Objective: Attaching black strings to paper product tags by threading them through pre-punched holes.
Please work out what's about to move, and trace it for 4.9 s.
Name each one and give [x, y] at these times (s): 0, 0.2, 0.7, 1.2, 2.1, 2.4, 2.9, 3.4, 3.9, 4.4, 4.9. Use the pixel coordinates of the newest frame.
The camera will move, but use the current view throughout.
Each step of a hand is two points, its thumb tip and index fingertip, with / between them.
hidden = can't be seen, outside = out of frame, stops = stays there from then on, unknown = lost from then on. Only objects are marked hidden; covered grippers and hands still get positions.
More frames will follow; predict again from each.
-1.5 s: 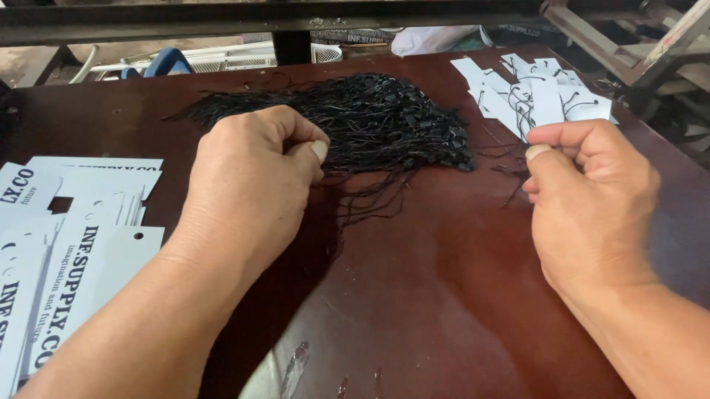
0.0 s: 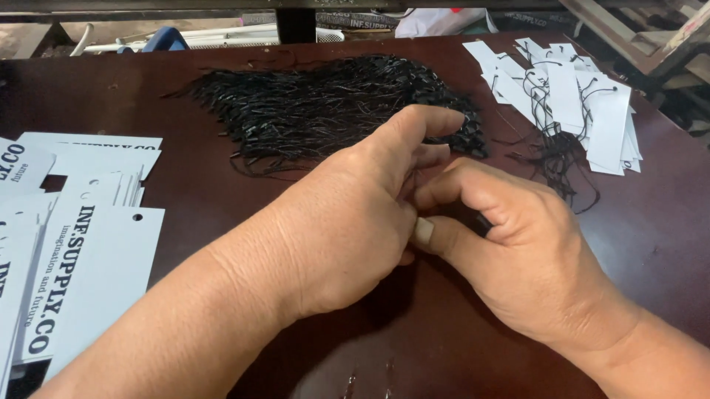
white INF.SUPPLY.CO paper tag: [113, 277] [113, 277] [113, 277] [113, 277] [121, 311] [120, 306] [129, 300] [242, 238] [353, 195] [451, 276] [416, 212]
black tag string: [419, 205] [417, 203] [446, 186] [447, 190] [447, 207] [448, 205] [446, 205] [447, 209] [451, 206] [482, 152] [481, 215]
left hand: [401, 231]/[462, 127] [415, 237]/[463, 132] [399, 158]/[424, 134] [356, 125]/[369, 109] [166, 219]/[127, 224] [158, 228]/[148, 192] [148, 206]/[134, 210] [249, 143]/[280, 129] [354, 146]/[375, 103] [498, 225]/[484, 230] [405, 177]/[434, 172]
right hand: [411, 226]/[414, 217] [420, 228]/[418, 220] [465, 169]/[470, 180] [474, 169]/[474, 177] [464, 171]/[466, 186] [473, 165]/[468, 183] [471, 170]/[464, 183] [475, 173]/[483, 156] [481, 160]/[472, 149] [487, 140]/[487, 140] [498, 142]/[497, 152]

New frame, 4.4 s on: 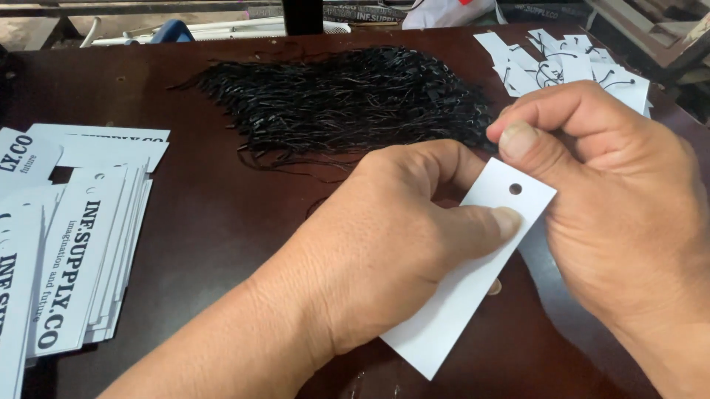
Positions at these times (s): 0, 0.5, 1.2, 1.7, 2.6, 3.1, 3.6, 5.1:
white INF.SUPPLY.CO paper tag: [466, 272] [433, 204] [461, 216] [473, 223] [533, 290] [516, 249] [593, 217] [616, 156]
black tag string: [496, 144] [495, 209] [508, 214] [516, 211] [495, 158] [472, 151] [545, 153] [524, 207]
left hand: [515, 220]/[499, 225] [417, 169]/[448, 164] [478, 178]/[499, 165] [488, 172]/[498, 168] [477, 167]/[467, 183] [390, 116]/[389, 123] [365, 121]/[357, 131] [420, 175]/[432, 195]
right hand: [502, 132]/[502, 132] [514, 134]/[512, 145] [493, 146]/[481, 165] [498, 148]/[486, 179] [495, 175]/[478, 192] [520, 182]/[507, 201] [604, 152]/[592, 171] [601, 174]/[613, 154]

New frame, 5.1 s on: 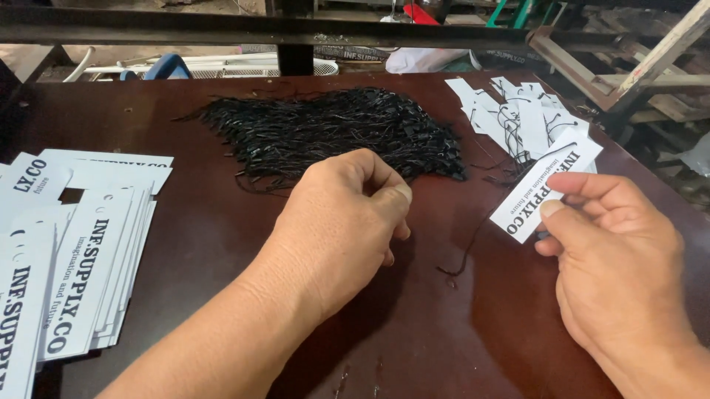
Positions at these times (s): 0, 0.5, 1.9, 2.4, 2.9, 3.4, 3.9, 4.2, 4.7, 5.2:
white INF.SUPPLY.CO paper tag: [544, 185] [598, 107] [559, 134] stops
black tag string: [483, 227] [568, 137] [540, 134] stops
left hand: [393, 198]/[402, 215] [389, 189]/[398, 207] [338, 150]/[345, 173] [337, 153]/[346, 175] [340, 156]/[346, 178] [338, 160]/[349, 176] [336, 156]/[350, 176] [334, 148]/[343, 171] [332, 160]/[343, 177] [332, 166]/[346, 178]
right hand: [546, 200]/[554, 184] [613, 119]/[623, 101] [402, 208]/[388, 171] [373, 226]/[375, 198] [412, 207]/[410, 186] [410, 207]/[414, 172] [411, 206]/[416, 182] [444, 187]/[443, 168] [499, 163]/[486, 152] [477, 178]/[474, 176]

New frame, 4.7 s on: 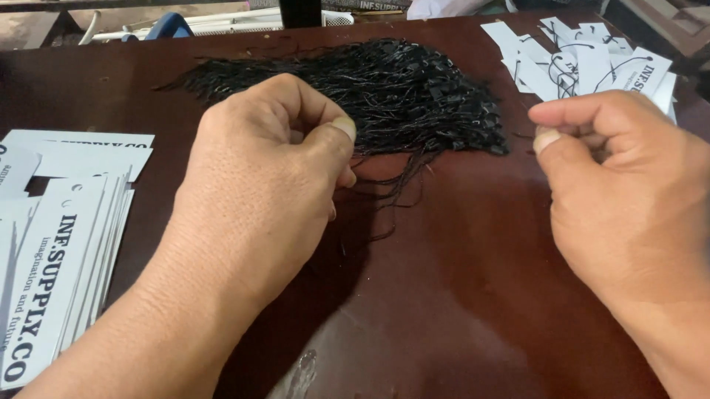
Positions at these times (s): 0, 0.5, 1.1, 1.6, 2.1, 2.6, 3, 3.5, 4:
black tag string: hidden hidden hidden [507, 139] [517, 143] [570, 131] [617, 158] [589, 183] [443, 188]
left hand: [335, 136]/[350, 159] [335, 144]/[355, 160] [364, 158]/[381, 183] [488, 181]/[501, 128] [501, 159]/[509, 143] [466, 115]/[469, 127] [419, 101]/[428, 118] [378, 122]/[373, 142] [429, 195]/[454, 181]
right hand: [557, 132]/[539, 116] [522, 150]/[517, 147] [511, 142]/[517, 158] [542, 141]/[516, 133] [539, 144]/[537, 133] [645, 127]/[623, 114] [664, 168]/[642, 145] [629, 188]/[594, 174] [457, 215]/[446, 188]

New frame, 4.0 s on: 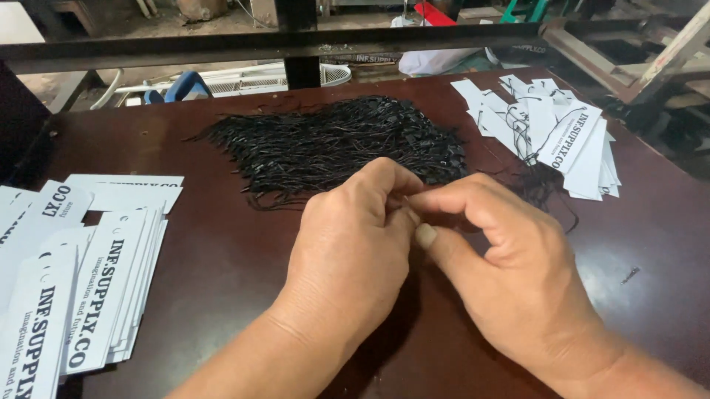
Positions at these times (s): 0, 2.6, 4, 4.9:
white INF.SUPPLY.CO paper tag: [31, 321] hidden [440, 275] [432, 284]
black tag string: [410, 211] [427, 221] [459, 216] [448, 221]
right hand: [420, 230]/[412, 210] [439, 228]/[437, 243] [457, 209]/[455, 224] [442, 217]/[441, 237]

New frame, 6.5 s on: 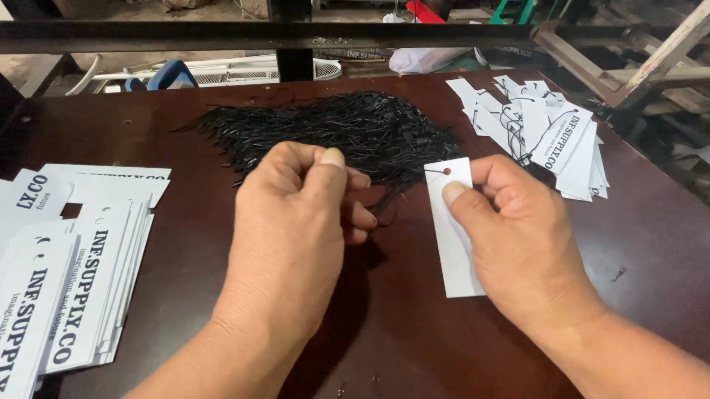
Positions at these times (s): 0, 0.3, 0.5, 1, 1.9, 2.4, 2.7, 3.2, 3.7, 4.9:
white INF.SUPPLY.CO paper tag: [456, 231] [480, 202] [508, 201] [560, 163] [545, 165] stops
black tag string: [405, 168] [424, 147] [450, 145] [533, 158] [505, 149] stops
left hand: [332, 154]/[345, 173] [271, 133]/[285, 143] [263, 132]/[274, 139] [405, 220]/[404, 249] [320, 162]/[330, 184] [402, 243]/[387, 272] [370, 233]/[349, 239] [388, 232]/[381, 226] [441, 285]/[423, 303] [400, 249]/[393, 264]
right hand: [453, 187]/[444, 195] [485, 163]/[480, 168] [510, 160]/[511, 156] [558, 157]/[574, 128] [532, 181]/[521, 157] [463, 218]/[448, 197] [464, 219]/[456, 197] [470, 215]/[454, 197] [467, 221]/[458, 192] [459, 216]/[463, 189]

